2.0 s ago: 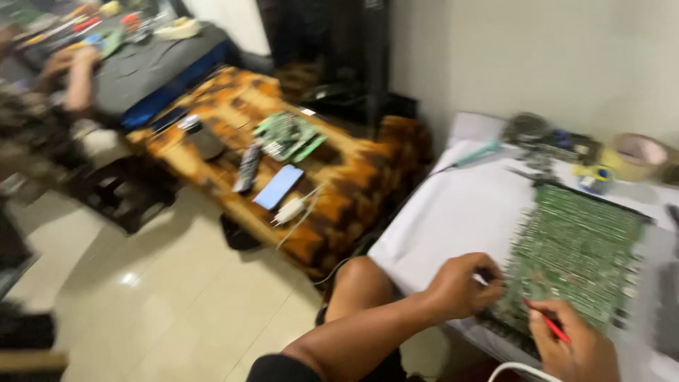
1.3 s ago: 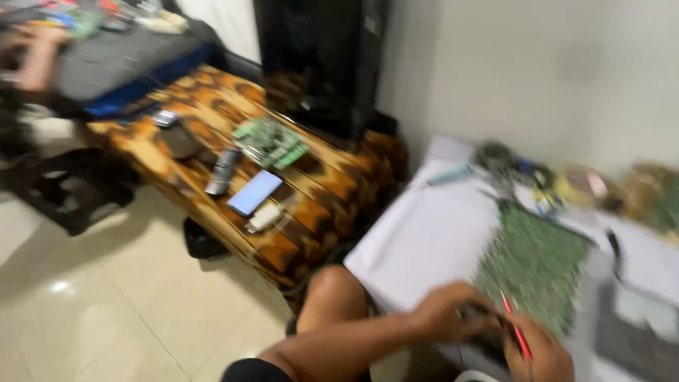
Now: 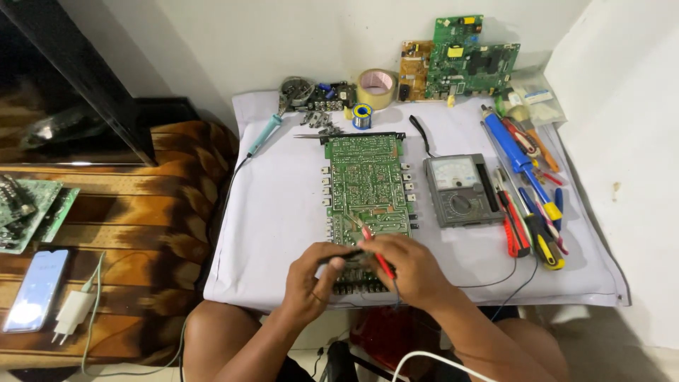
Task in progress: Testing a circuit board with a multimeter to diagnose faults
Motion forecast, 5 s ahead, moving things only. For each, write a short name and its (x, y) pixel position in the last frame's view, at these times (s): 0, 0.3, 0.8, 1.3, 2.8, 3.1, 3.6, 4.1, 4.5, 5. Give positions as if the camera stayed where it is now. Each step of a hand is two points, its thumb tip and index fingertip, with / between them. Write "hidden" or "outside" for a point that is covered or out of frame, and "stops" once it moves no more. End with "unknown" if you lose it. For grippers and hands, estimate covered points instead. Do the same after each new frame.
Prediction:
red multimeter probe: (380, 257) (423, 233) (395, 251) (380, 246) (372, 248) (370, 246) (376, 249) (389, 228) (373, 245) (376, 245)
black multimeter probe: (345, 256) (317, 242) (327, 251) (323, 245) (325, 241) (324, 240) (326, 239) (325, 239) (325, 239) (326, 247)
left hand: (340, 261)/(349, 251) (322, 244)/(321, 237) (339, 252)/(333, 245) (336, 247)/(328, 241) (332, 240)/(329, 232) (332, 240)/(330, 232) (333, 240)/(334, 233) (334, 243)/(337, 232) (336, 243)/(339, 235) (338, 246)/(336, 239)
right hand: (369, 265)/(363, 244) (406, 231)/(400, 220) (384, 254)/(382, 248) (370, 249)/(368, 240) (363, 247)/(357, 237) (363, 247)/(357, 239) (366, 250)/(359, 239) (384, 231)/(379, 225) (369, 249)/(361, 238) (367, 247)/(361, 237)

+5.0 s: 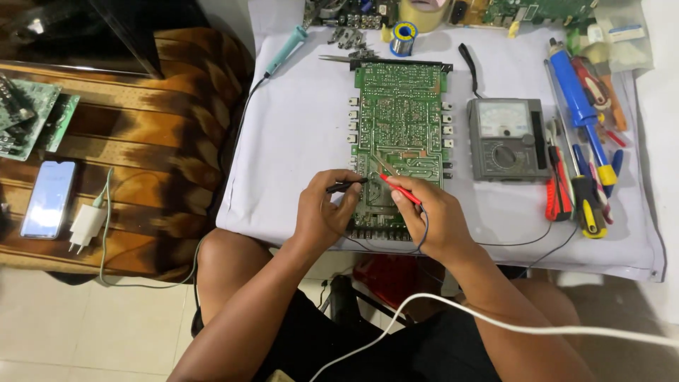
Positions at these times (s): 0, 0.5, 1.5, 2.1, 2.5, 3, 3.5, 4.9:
left hand: (357, 187)/(356, 178) (356, 185)/(356, 176) (343, 180)/(344, 174) stops

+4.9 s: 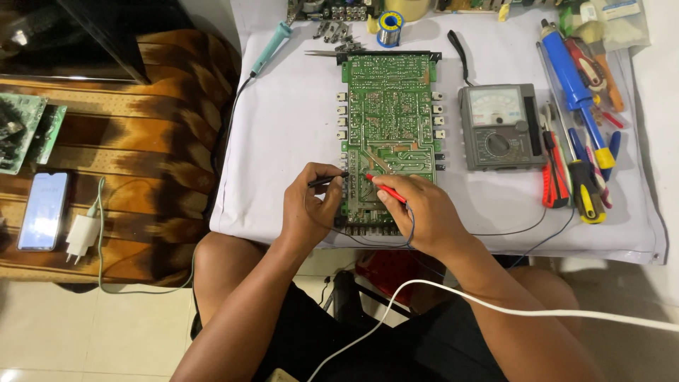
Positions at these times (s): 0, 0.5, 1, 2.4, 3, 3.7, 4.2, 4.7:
red multimeter probe: (386, 190) (386, 190) (387, 190) (386, 191) (389, 190) (436, 184) (420, 193) (412, 201)
black multimeter probe: (328, 179) (326, 180) (326, 179) (325, 179) (324, 180) (332, 178) (345, 195) (345, 199)
left hand: (336, 180)/(337, 174) (336, 180)/(337, 174) (337, 179)/(337, 173) (334, 179)/(334, 173) (335, 179)/(334, 174) (348, 180)/(347, 172) (360, 196)/(357, 189) (361, 201)/(358, 195)
right hand: (381, 191)/(373, 181) (380, 191)/(371, 180) (380, 191)/(372, 181) (380, 195)/(373, 182) (383, 192)/(376, 181) (418, 181)/(423, 178) (410, 199)/(410, 190) (398, 203)/(398, 204)

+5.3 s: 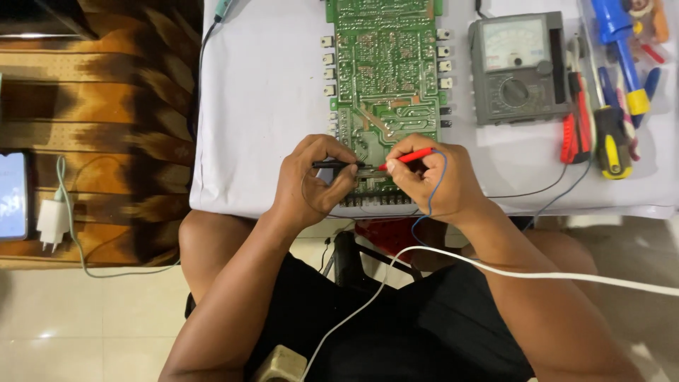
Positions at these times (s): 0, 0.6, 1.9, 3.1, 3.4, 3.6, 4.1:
red multimeter probe: (408, 158) (407, 160) (408, 154) (425, 143) (415, 159) (405, 165) (416, 158)
black multimeter probe: (336, 164) (333, 164) (334, 164) (311, 152) (317, 157) stops
left hand: (354, 168)/(349, 160) (351, 168)/(349, 162) (353, 169)/(351, 160) (334, 155)/(329, 149) (338, 162)/(335, 154) stops
right hand: (390, 164)/(392, 163) (389, 169)/(389, 168) (389, 158)/(387, 161) (410, 146)/(405, 145) (397, 162)/(395, 161) (389, 166)/(385, 161) (399, 162)/(398, 160)

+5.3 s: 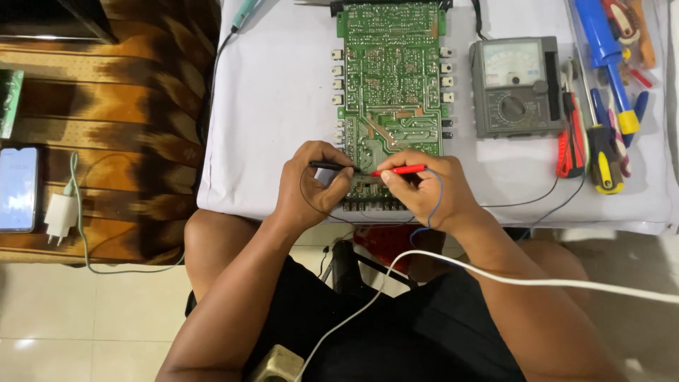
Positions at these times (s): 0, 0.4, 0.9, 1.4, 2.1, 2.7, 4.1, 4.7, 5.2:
red multimeter probe: (401, 170) (453, 157) (435, 164) (431, 171) (429, 173) (430, 174) (441, 152) (442, 195) (429, 202)
black multimeter probe: (332, 166) (339, 170) (358, 187) (354, 185) (348, 184) (346, 184) (341, 169) (350, 181) (351, 189)
left hand: (348, 170)/(347, 161) (357, 175)/(354, 164) (375, 186)/(371, 182) (371, 186)/(367, 183) (364, 184)/(362, 186) (361, 191)/(358, 184) (363, 172)/(356, 161) (371, 187)/(366, 178) (369, 194)/(367, 185)
right hand: (385, 173)/(383, 168) (432, 161)/(427, 161) (418, 169)/(415, 168) (411, 177)/(411, 177) (410, 179)/(408, 180) (414, 181)/(409, 182) (418, 150)/(413, 144) (419, 191)/(417, 193) (408, 196)/(407, 199)

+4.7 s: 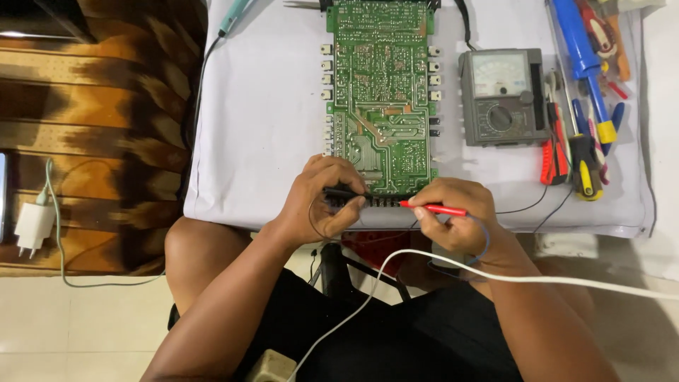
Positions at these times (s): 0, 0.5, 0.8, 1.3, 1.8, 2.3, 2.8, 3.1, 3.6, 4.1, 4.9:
red multimeter probe: (435, 208) (422, 215) (419, 211) (419, 210) (418, 211) (419, 211) (419, 211) (433, 208) stops
black multimeter probe: (345, 193) (345, 201) (348, 202) (348, 202) (348, 201) (347, 200) (347, 200) (353, 205) (361, 205) (362, 207) (364, 212)
left hand: (366, 199)/(360, 191) (364, 206)/(362, 198) (364, 206)/(364, 201) (366, 206)/(365, 201) (369, 207)/(362, 200) (366, 205)/(361, 200) (364, 203)/(358, 200) (371, 206)/(369, 204) (379, 207)/(377, 203) stops
right hand: (413, 204)/(411, 205) (402, 209)/(401, 212) (401, 207)/(399, 210) (400, 207)/(398, 212) (398, 208)/(397, 210) (398, 207)/(398, 211) (399, 208)/(397, 210) (411, 205)/(409, 206) stops

